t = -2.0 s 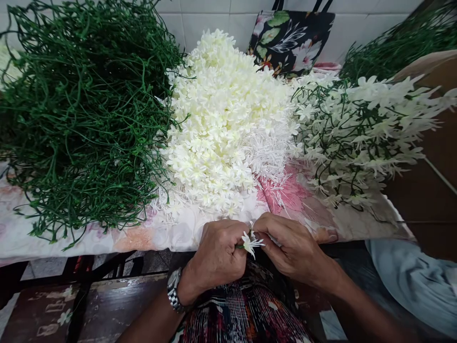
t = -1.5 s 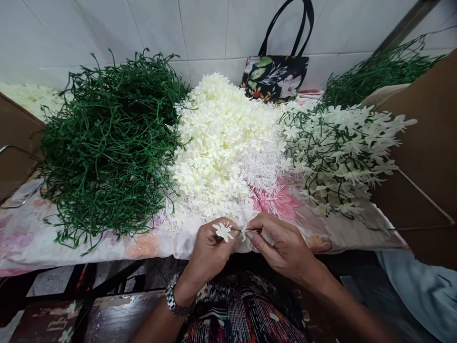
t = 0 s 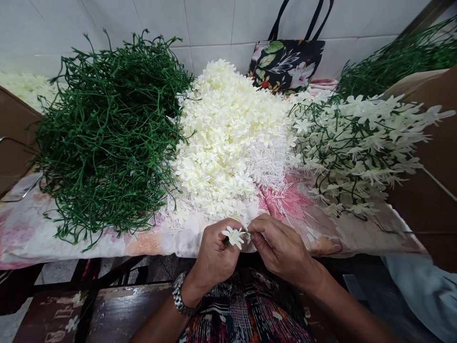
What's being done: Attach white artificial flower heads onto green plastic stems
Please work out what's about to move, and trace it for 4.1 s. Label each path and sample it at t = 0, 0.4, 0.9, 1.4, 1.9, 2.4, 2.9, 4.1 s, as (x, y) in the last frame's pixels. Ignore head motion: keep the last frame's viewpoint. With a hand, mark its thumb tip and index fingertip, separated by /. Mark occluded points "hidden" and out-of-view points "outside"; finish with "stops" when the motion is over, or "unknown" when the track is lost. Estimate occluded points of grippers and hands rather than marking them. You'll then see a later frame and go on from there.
green sprig with white flowers: (236, 236) (242, 237) (375, 160) hidden hidden hidden hidden hidden
white artificial flower head: hidden hidden hidden hidden hidden hidden (236, 215) (240, 226)
left hand: (238, 235)/(243, 243) (239, 238)/(241, 248) (232, 228)/(230, 203) (227, 232)/(234, 229) (201, 220)/(213, 221) (231, 215)/(238, 231) (229, 216)/(232, 224) (238, 224)/(239, 231)
right hand: (255, 231)/(248, 237) (255, 233)/(245, 239) (399, 146)/(384, 156) outside/(456, 124) (279, 211)/(276, 216) (291, 208)/(287, 214) (285, 208)/(282, 217) (280, 210)/(281, 222)

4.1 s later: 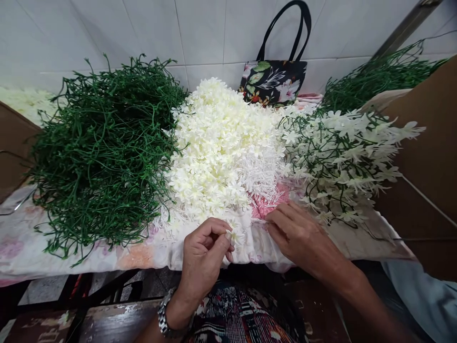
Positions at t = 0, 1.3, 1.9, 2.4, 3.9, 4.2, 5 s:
white artificial flower head: (231, 236) (239, 240) (230, 242) (235, 246) (253, 227) stops
left hand: (230, 234)/(231, 242) (242, 240)/(240, 243) (236, 244)/(228, 230) (234, 245)/(236, 234) (98, 214)/(109, 213) (111, 203)/(115, 201) (159, 203)/(171, 203)
right hand: (272, 219)/(273, 231) (248, 239)/(242, 243) (242, 246)/(230, 243) (244, 245)/(238, 249) (258, 230)/(259, 230) stops

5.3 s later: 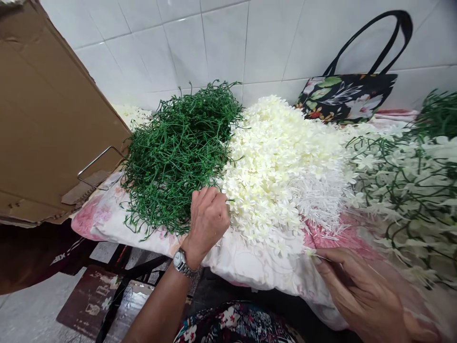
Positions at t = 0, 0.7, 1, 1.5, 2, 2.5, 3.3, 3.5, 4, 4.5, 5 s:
white artificial flower head: (309, 252) (311, 250) (310, 252) (320, 258) (299, 270) (297, 269) (284, 253) (280, 251) (288, 257) (287, 261) (284, 258)
green plastic stem: (230, 200) (212, 192) (227, 201) (262, 266) (277, 282) (278, 282) (274, 271) (272, 270) (275, 273) stops
left hand: (218, 201)/(226, 207) (210, 192)/(215, 195) (223, 203)/(232, 205) (274, 244)/(274, 248) (286, 263)/(294, 272) (284, 262)/(291, 274) (276, 255)/(280, 268) (273, 254)/(277, 266) (277, 256)/(278, 266) (276, 257)/(283, 271) (275, 256)/(278, 273)
right hand: (318, 258)/(315, 256) (325, 256)/(319, 255) (323, 257)/(317, 257) (329, 260)/(326, 264) (311, 271)/(309, 278) (311, 273)/(304, 279) (293, 257)/(291, 268) (290, 256)/(286, 264) (302, 265)/(294, 254) (298, 261)/(289, 271) (293, 260)/(287, 270)

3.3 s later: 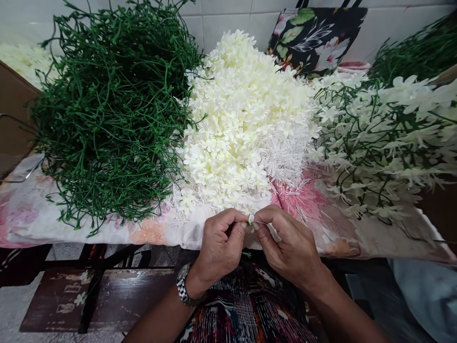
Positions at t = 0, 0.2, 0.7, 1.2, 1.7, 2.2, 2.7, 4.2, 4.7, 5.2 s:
white artificial flower head: (251, 219) (247, 218) (254, 223) (253, 226) (251, 223) (258, 237) (257, 235) (256, 234) (234, 218) (221, 254)
green plastic stem: (242, 238) (240, 237) (243, 240) (243, 241) (244, 242) (233, 264) (236, 261) (238, 262) (247, 242) (241, 249)
left hand: (243, 223)/(247, 234) (241, 222)/(245, 232) (244, 224)/(245, 233) (244, 224)/(250, 236) (242, 224)/(245, 239) (259, 230)/(248, 240) (253, 235)/(248, 244) (250, 230)/(248, 239) (244, 227)/(240, 226) (252, 254)/(253, 261)
right hand: (259, 222)/(257, 232) (257, 221)/(252, 230) (267, 228)/(260, 220) (264, 225)/(255, 236) (259, 223)/(254, 235) (276, 236)/(269, 231) (267, 237)/(261, 242) (275, 232)/(265, 235) (262, 252)/(251, 260) (262, 254)/(253, 262)

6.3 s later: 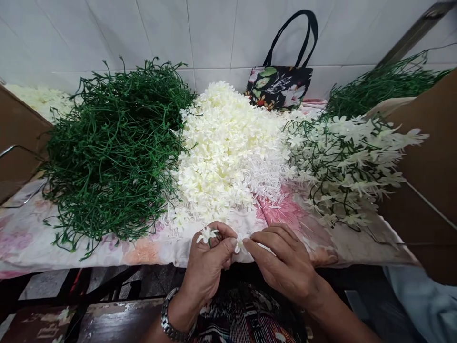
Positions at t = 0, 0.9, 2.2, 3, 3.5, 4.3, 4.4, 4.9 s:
white artificial flower head: (207, 234) (209, 242) (209, 244) (209, 247) (204, 261) (207, 259) (215, 254) (230, 262)
green plastic stem: (221, 241) (221, 241) (221, 243) (220, 247) (218, 252) (223, 246) (230, 246) (236, 253)
white artificial flower head: (239, 245) (241, 239) (245, 246) (242, 249) (238, 247) (254, 241) (256, 242) (243, 249)
left hand: (242, 236)/(232, 242) (236, 234)/(230, 242) (244, 239)/(237, 245) (245, 245)/(238, 251) (233, 245)/(233, 245) (234, 242)/(244, 230) (236, 242)/(246, 232) (236, 259)/(253, 267)
right hand: (259, 247)/(246, 244) (272, 240)/(275, 244) (254, 244)/(253, 247) (248, 247)/(245, 252) (234, 262)/(233, 237) (260, 236)/(258, 243) (262, 238)/(260, 244) (252, 249)/(249, 257)

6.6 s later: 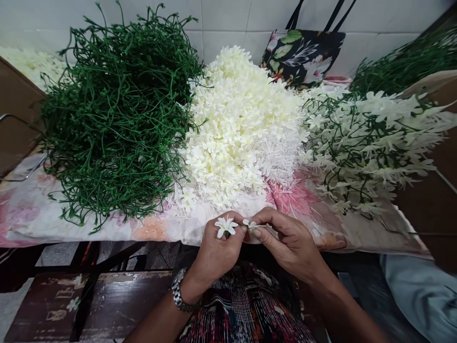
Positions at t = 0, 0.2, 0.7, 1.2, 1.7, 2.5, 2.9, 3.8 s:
white artificial flower head: (226, 227) (226, 227) (229, 231) (227, 230) (219, 224) (227, 231) (327, 209) hidden
green plastic stem: (231, 232) (233, 232) (240, 231) (238, 228) (232, 224) (238, 230) (310, 192) hidden
white artificial flower head: (250, 224) (253, 225) (253, 229) (247, 223) (246, 225) (248, 229) (342, 187) hidden
left hand: (246, 226)/(248, 233) (247, 228)/(248, 232) (244, 229)/(249, 234) (241, 227)/(244, 233) (242, 223)/(243, 228) (243, 230)/(245, 235) (246, 237)/(245, 202) (202, 213)/(216, 209)
right hand: (254, 226)/(253, 230) (261, 227)/(257, 226) (263, 227)/(258, 233) (253, 224)/(250, 231) (269, 225)/(267, 221) (256, 227)/(251, 234) (356, 190)/(352, 196) (296, 192)/(282, 192)

